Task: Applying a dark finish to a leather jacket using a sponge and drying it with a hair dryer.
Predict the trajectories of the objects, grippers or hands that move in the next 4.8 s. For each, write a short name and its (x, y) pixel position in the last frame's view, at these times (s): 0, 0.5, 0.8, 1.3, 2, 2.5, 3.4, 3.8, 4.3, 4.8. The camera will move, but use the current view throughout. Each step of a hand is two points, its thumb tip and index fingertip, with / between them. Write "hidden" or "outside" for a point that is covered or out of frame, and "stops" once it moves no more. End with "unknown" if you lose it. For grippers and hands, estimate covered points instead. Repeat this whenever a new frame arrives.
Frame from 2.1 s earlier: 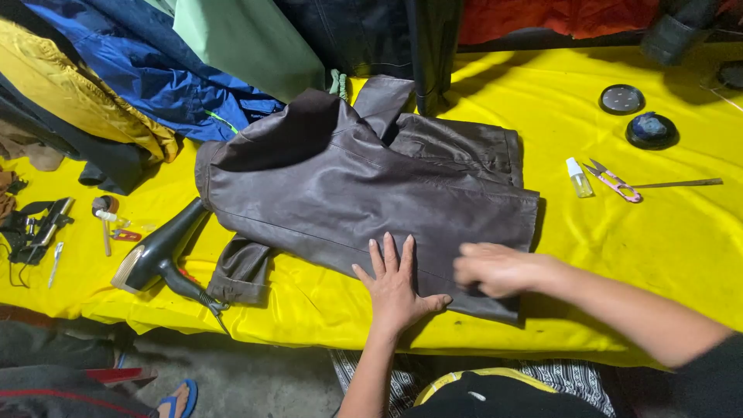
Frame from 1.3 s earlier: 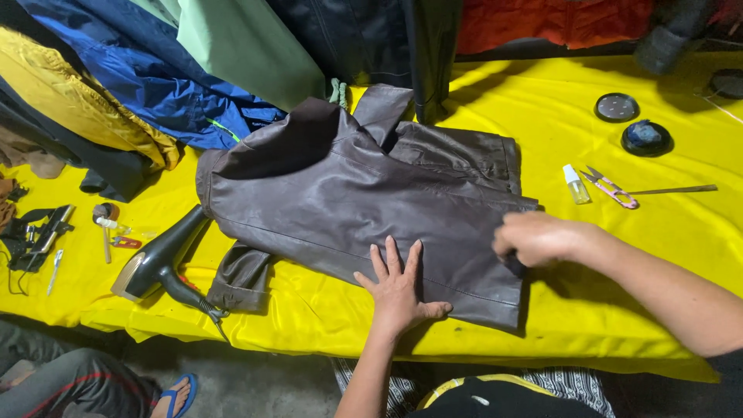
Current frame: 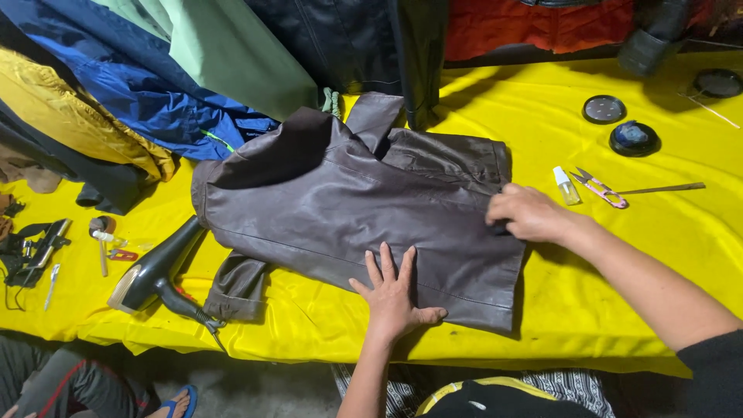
black sponge: (499, 226) (498, 311) (499, 280) (499, 234) (464, 233) (439, 232) hidden hidden (502, 282) (523, 269)
left hand: (442, 317)/(410, 251) (488, 314)/(436, 256) (488, 319)/(437, 257) (486, 318)/(437, 256) (489, 322)/(438, 259) (489, 320)/(438, 258) (424, 295)/(369, 254) (425, 296)/(378, 250) (422, 302)/(387, 253) (423, 300)/(388, 252)
right hand: (508, 223)/(489, 226) (501, 304)/(493, 307) (531, 249)/(502, 247) (513, 233)/(489, 226) (484, 214)/(463, 208) (452, 225)/(430, 226) (423, 256)/(401, 256) (441, 249)/(418, 252) (511, 271)/(496, 282) (531, 254)/(512, 265)

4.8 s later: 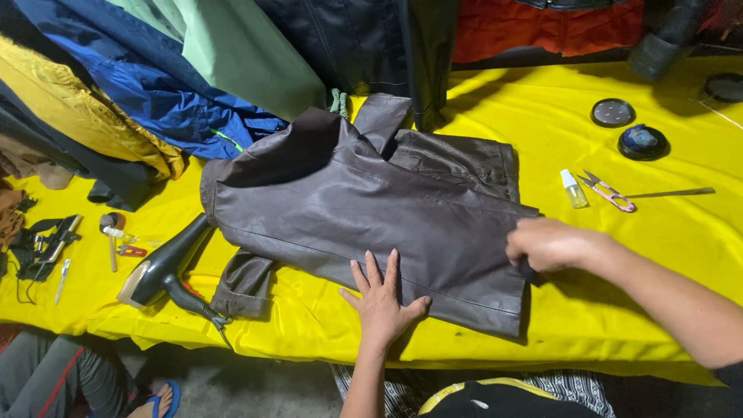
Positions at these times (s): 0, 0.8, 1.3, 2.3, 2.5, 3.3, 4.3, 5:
black sponge: (528, 271) (460, 213) (522, 234) (605, 155) (610, 159) (609, 166) stops
pink-handled thread snips: (608, 193) (608, 193) (608, 193) (608, 193) (608, 193) (595, 189) (496, 314) (429, 278)
left hand: (428, 300)/(394, 251) (427, 300)/(393, 251) (434, 302)/(392, 252) (433, 306)/(392, 254) (432, 306)/(392, 254) (400, 293)/(371, 276) (417, 285)/(414, 287) (422, 283)/(413, 270)
right hand: (537, 255)/(517, 267) (469, 211)/(446, 209) (538, 228)/(510, 233) (602, 159)/(614, 137) (607, 152)/(635, 134) (597, 187)/(595, 187) (494, 334)/(481, 307) (432, 284)/(423, 270)

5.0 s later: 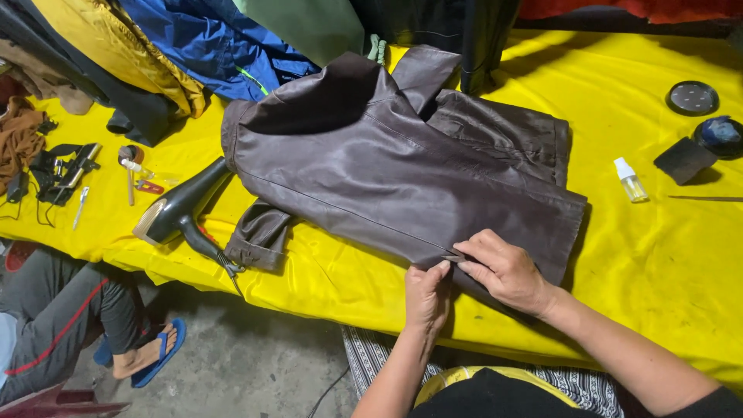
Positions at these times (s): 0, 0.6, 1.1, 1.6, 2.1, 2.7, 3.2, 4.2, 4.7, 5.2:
pink-handled thread snips: (462, 258) (471, 245) (477, 233) (473, 247) (461, 255) (463, 239) (471, 213) (488, 266) (516, 269) (530, 274)
left hand: (448, 260)/(440, 245) (450, 260)/(442, 245) (451, 260)/(444, 245) (444, 251)/(439, 240) (445, 255)/(442, 245) (445, 254)/(441, 242) (445, 255)/(441, 244) (459, 272)/(460, 267) (459, 272)/(460, 264) (489, 281)/(483, 269)
right hand: (461, 263)/(453, 247) (467, 247)/(460, 241) (453, 239)/(454, 232) (456, 258)/(448, 238) (457, 260)/(451, 246) (439, 251)/(440, 234) (454, 219)/(454, 207) (478, 271)/(474, 254) (482, 243)/(487, 255) (512, 276)/(500, 250)

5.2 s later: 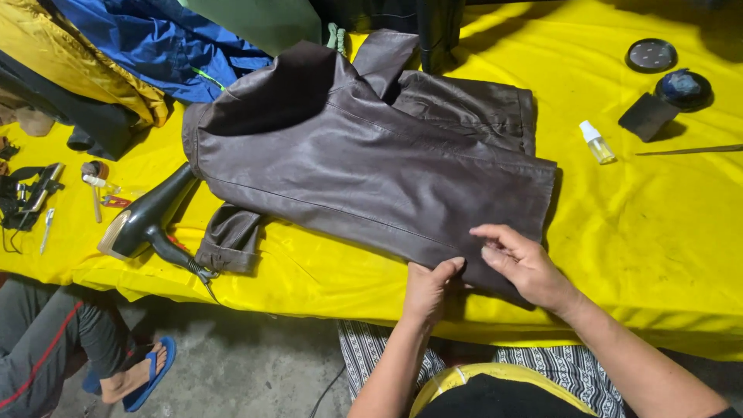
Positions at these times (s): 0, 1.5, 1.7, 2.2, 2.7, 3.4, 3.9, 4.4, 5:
pink-handled thread snips: (499, 246) (514, 232) (517, 253) (498, 267) (517, 255) (531, 239) (552, 251) (560, 279) (522, 275)
left hand: (465, 261)/(458, 250) (461, 269)/(455, 256) (484, 278)/(477, 265) (481, 276)/(475, 265) (482, 277)/(474, 263) (482, 275)/(476, 263) (514, 283)/(505, 274) (511, 279)/(503, 275) (512, 281)/(503, 269)
right hand: (484, 252)/(471, 227) (505, 234)/(488, 223) (509, 258)/(495, 237) (497, 271)/(491, 256) (500, 260)/(495, 249) (508, 240)/(513, 229) (527, 263)/(529, 237) (535, 276)/(521, 251) (529, 280)/(517, 264)

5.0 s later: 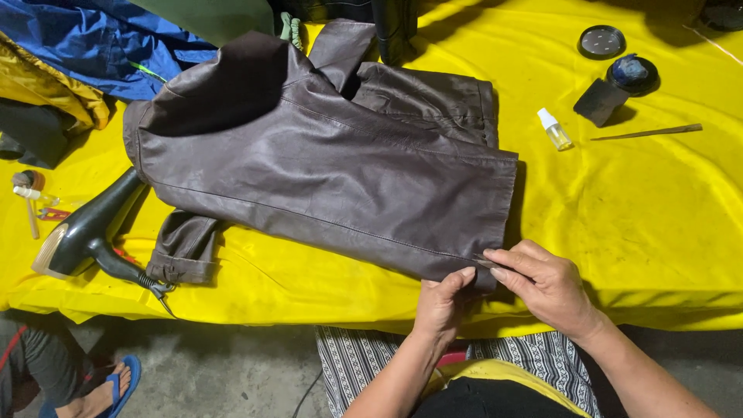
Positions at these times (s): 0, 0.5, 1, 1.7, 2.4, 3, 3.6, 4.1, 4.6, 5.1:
pink-handled thread snips: (488, 265) (494, 268) (521, 255) (502, 242) (502, 272) (526, 256) (497, 248) (513, 256) (484, 262) (504, 249)
right hand: (495, 269)/(483, 254) (498, 275)/(489, 256) (508, 271)/(497, 256) (479, 251)/(480, 231) (498, 276)/(490, 257) (509, 261)/(493, 246) (472, 257)/(479, 239) (486, 258)/(478, 237) (488, 264)/(478, 253) (491, 249)/(479, 243)

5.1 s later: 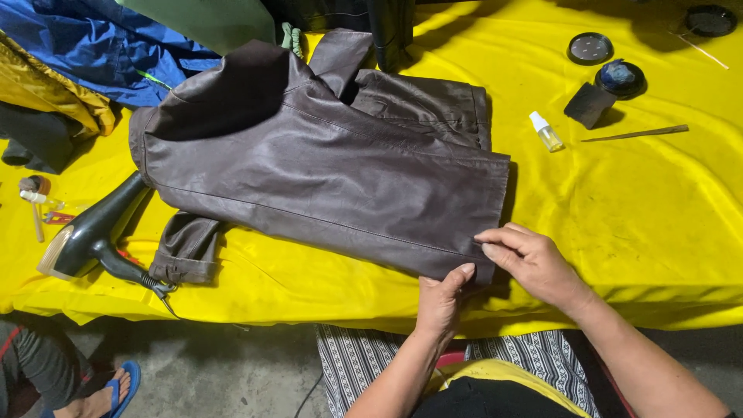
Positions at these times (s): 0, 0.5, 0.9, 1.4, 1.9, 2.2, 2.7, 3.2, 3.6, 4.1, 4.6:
pink-handled thread snips: (497, 245) (498, 240) (529, 232) (443, 212) (425, 180) (458, 201) (445, 226) (457, 240) (453, 220) (452, 218) (449, 232)
left hand: (477, 263)/(466, 248) (475, 266)/(466, 252) (467, 262)/(462, 262) (478, 254)/(431, 240) (413, 237)/(416, 233) (403, 226)/(410, 228) (407, 229)/(414, 227) (402, 231)/(408, 231) (414, 232)/(411, 230) (409, 232)/(398, 222) (430, 245)/(414, 220)
right hand: (484, 245)/(473, 240) (472, 246)/(473, 245) (504, 238)/(496, 214) (443, 221)/(443, 215) (418, 203)/(415, 200) (437, 215)/(436, 206) (433, 234)/(438, 237) (448, 248)/(448, 250) (436, 230)/(445, 229) (438, 230)/(444, 237) (439, 242)/(425, 226)

